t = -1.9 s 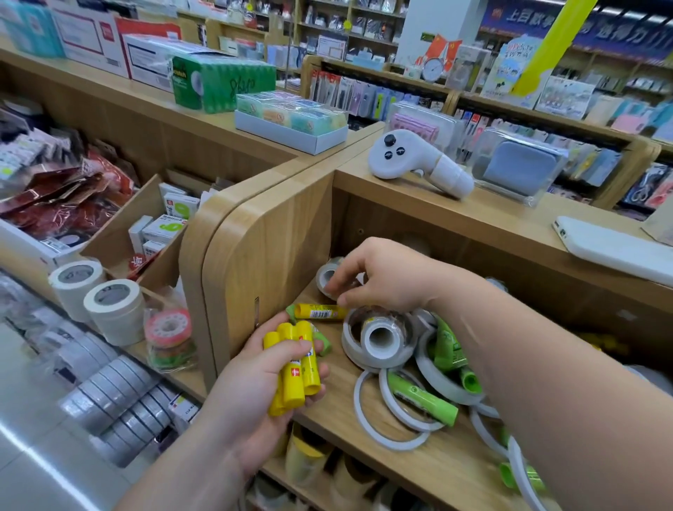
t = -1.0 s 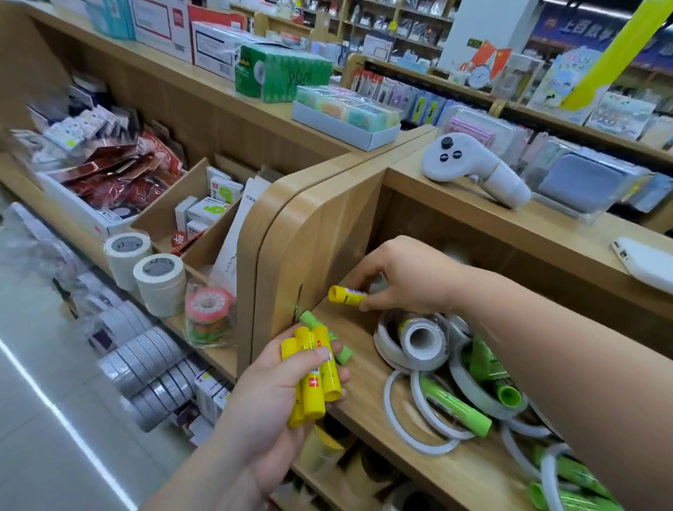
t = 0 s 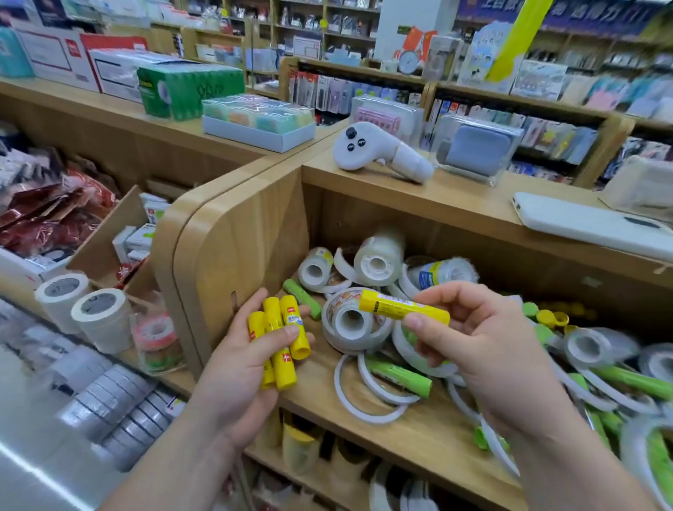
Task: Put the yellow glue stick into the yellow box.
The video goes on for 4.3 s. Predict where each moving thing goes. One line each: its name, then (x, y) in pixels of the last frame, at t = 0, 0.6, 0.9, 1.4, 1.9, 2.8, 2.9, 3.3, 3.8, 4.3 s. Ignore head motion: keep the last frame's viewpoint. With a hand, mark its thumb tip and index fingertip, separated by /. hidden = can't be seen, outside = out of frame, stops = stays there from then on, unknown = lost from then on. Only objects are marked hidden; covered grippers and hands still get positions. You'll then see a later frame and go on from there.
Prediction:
yellow glue stick: (404, 309) (496, 364) outside outside outside outside outside outside outside outside
yellow glue stick: (294, 327) (424, 359) outside outside outside outside outside outside outside outside
yellow glue stick: (282, 360) (387, 409) (618, 481) outside outside outside outside outside outside outside
yellow glue stick: (273, 314) (388, 331) (608, 383) outside outside outside outside outside outside outside
yellow glue stick: (260, 339) (364, 365) (583, 420) outside outside outside outside outside outside outside
left hand: (300, 330)/(274, 283) (419, 376)/(400, 288) (666, 459)/(620, 338) outside outside outside outside outside outside outside
right hand: (409, 327)/(412, 309) (500, 351)/(485, 327) outside outside outside outside outside outside outside outside

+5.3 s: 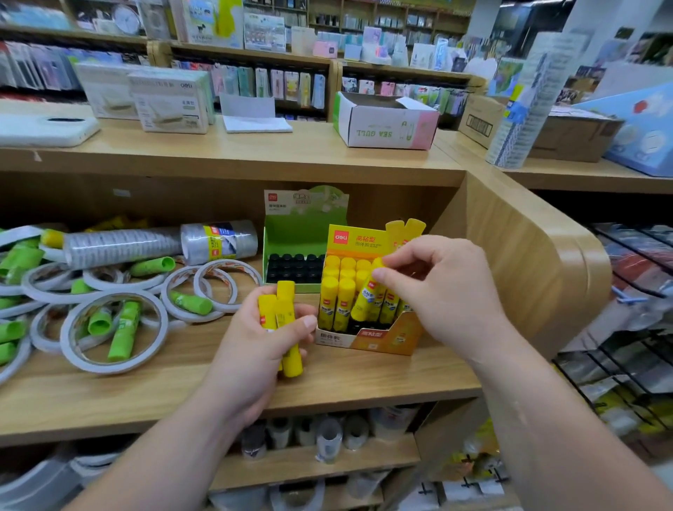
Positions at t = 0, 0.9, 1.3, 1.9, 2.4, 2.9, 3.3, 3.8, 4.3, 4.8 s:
yellow glue stick: (369, 292) (358, 310) stops
yellow glue stick: (290, 350) (304, 346) (356, 320) (365, 324) (376, 317) (402, 270) (385, 303) (391, 305) (379, 304) (378, 307)
yellow glue stick: (286, 301) (303, 297) (329, 315) (312, 294) (323, 269) (308, 306) (311, 307) (309, 308) (307, 299) (297, 305)
yellow glue stick: (268, 316) (284, 319) (308, 320) (287, 303) (301, 275) (290, 312) (293, 312) (290, 311) (287, 307) (278, 302)
left hand: (313, 321)/(299, 291) (344, 344)/(317, 298) (380, 356)/(348, 299) (339, 309)/(325, 276) (352, 277)/(339, 255) (327, 317)/(319, 295) (329, 316)/(322, 298) (325, 313)/(320, 299) (309, 305)/(316, 294) (296, 302)/(305, 295)
right hand: (375, 270)/(383, 267) (348, 290)/(354, 285) (375, 301)/(381, 287) (395, 325)/(394, 297) (371, 318)/(365, 261) (401, 270)/(405, 235) (379, 294)/(387, 284) (391, 290)/(395, 287) (382, 290)/(386, 289) (377, 296)/(388, 299)

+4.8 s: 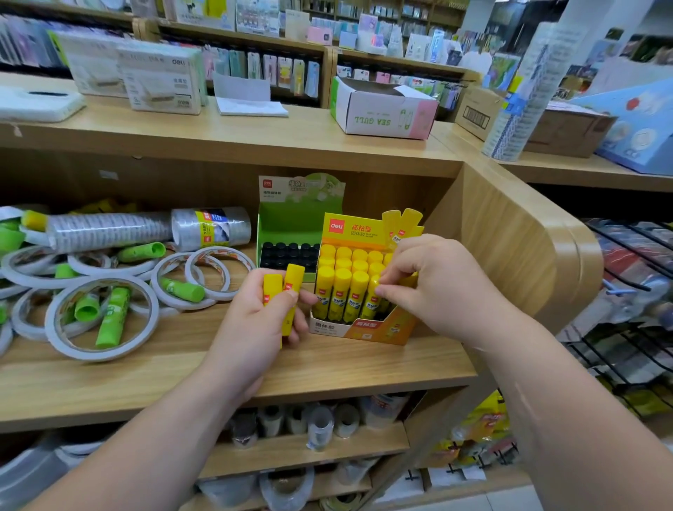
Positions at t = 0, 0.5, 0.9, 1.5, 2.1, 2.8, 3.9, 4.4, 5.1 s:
yellow glue stick: (291, 295) (349, 316) (409, 262) (392, 294) (390, 295) (388, 298) (391, 290) stops
yellow glue stick: (272, 292) (318, 303) (285, 280) (283, 313) (290, 317) (299, 302) (427, 266) (409, 291) (410, 286)
left hand: (291, 292)/(299, 284) (362, 313)/(362, 293) (301, 271)/(311, 287) (296, 282)/(307, 303) (292, 294)/(313, 307) (300, 285)/(319, 272) (329, 297)/(329, 260) (335, 324)/(329, 258) (334, 326)/(318, 254)
right hand: (372, 286)/(383, 290) (364, 276)/(368, 282) (421, 244)/(427, 239) (390, 278)/(396, 277) (389, 281)/(395, 279) (383, 278)/(398, 296) (440, 238)/(441, 244) (408, 284)/(415, 287) (382, 272)/(401, 246)

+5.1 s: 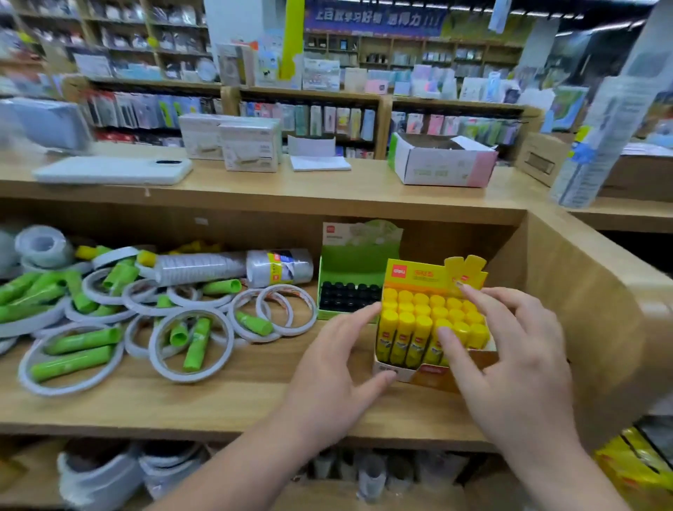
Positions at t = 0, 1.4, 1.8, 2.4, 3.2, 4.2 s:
bunch of yellow glue sticks: hidden hidden hidden (73, 285) (57, 300) (43, 284)
long wrapped stack of clear tape rolls: (200, 268) (195, 261) (241, 261) (253, 263) stops
left hand: (395, 372)/(382, 300) (150, 259)/(155, 245) (161, 249)/(156, 244) (67, 247)/(94, 256) (57, 273)/(88, 265) (61, 250)/(63, 256)
right hand: (446, 322)/(466, 296) (200, 276)/(192, 264) (250, 256)/(252, 255) (193, 269)/(192, 257) (186, 263)/(186, 255) (174, 240)/(180, 239)

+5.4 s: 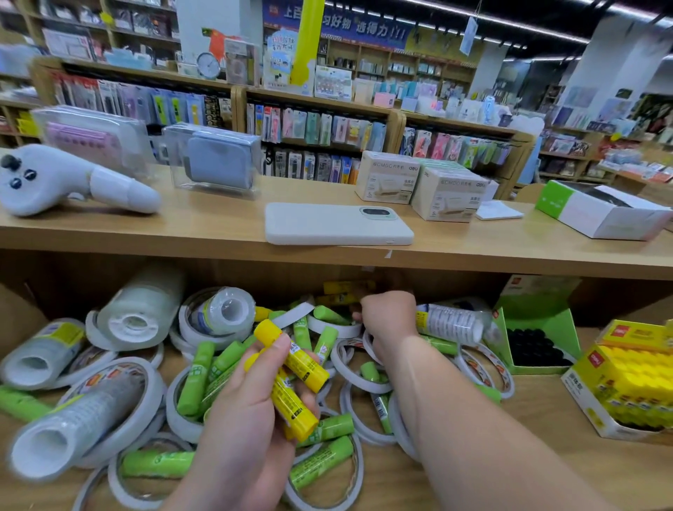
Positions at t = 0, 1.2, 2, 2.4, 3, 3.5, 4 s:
yellow glue stick: hidden (459, 324) (652, 400) (667, 426) outside outside (639, 401)
yellow glue stick: hidden (468, 348) (628, 413) outside (664, 449) (635, 439) (620, 434)
yellow glue stick: hidden (438, 355) (584, 403) (633, 426) (619, 421) (599, 412) (582, 410)
bunch of yellow glue sticks: (284, 392) (435, 391) (596, 441) (644, 464) (617, 451) (593, 439) (579, 439)
left hand: (288, 341)/(295, 344) (473, 353)/(457, 341) (622, 398)/(580, 380) outside/(629, 396) (651, 435)/(639, 404) (624, 424)/(613, 399) (611, 419)/(584, 389)
right hand: (361, 305)/(361, 303) (472, 341)/(490, 345) outside outside outside outside (647, 410)/(648, 390)

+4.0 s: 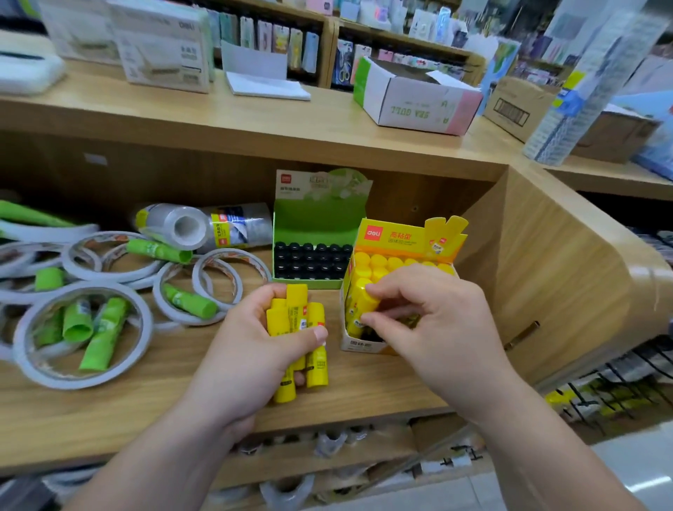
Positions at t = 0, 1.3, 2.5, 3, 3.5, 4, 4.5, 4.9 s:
yellow glue stick: (317, 343) (395, 354) (380, 319) stops
yellow glue stick: (298, 320) (371, 312) (324, 326) (332, 326) (350, 327) (432, 301) (416, 308) (407, 319)
bunch of yellow glue sticks: (280, 351) (339, 347) (301, 348) (309, 351) (316, 356) (312, 331) (316, 343) (315, 345)
left hand: (326, 330)/(311, 298) (403, 344)/(391, 290) (341, 322)/(336, 303) (348, 327)/(349, 309) (383, 348)/(365, 310) (356, 301)/(351, 277) (352, 333)/(347, 309) (350, 334)/(346, 309)
right hand: (366, 319)/(368, 296) (414, 309)/(412, 297) (388, 311)/(390, 308) (390, 310)/(396, 311) (401, 294)/(389, 270) (460, 275)/(465, 273) (421, 295)/(429, 292) (410, 315)/(415, 311)

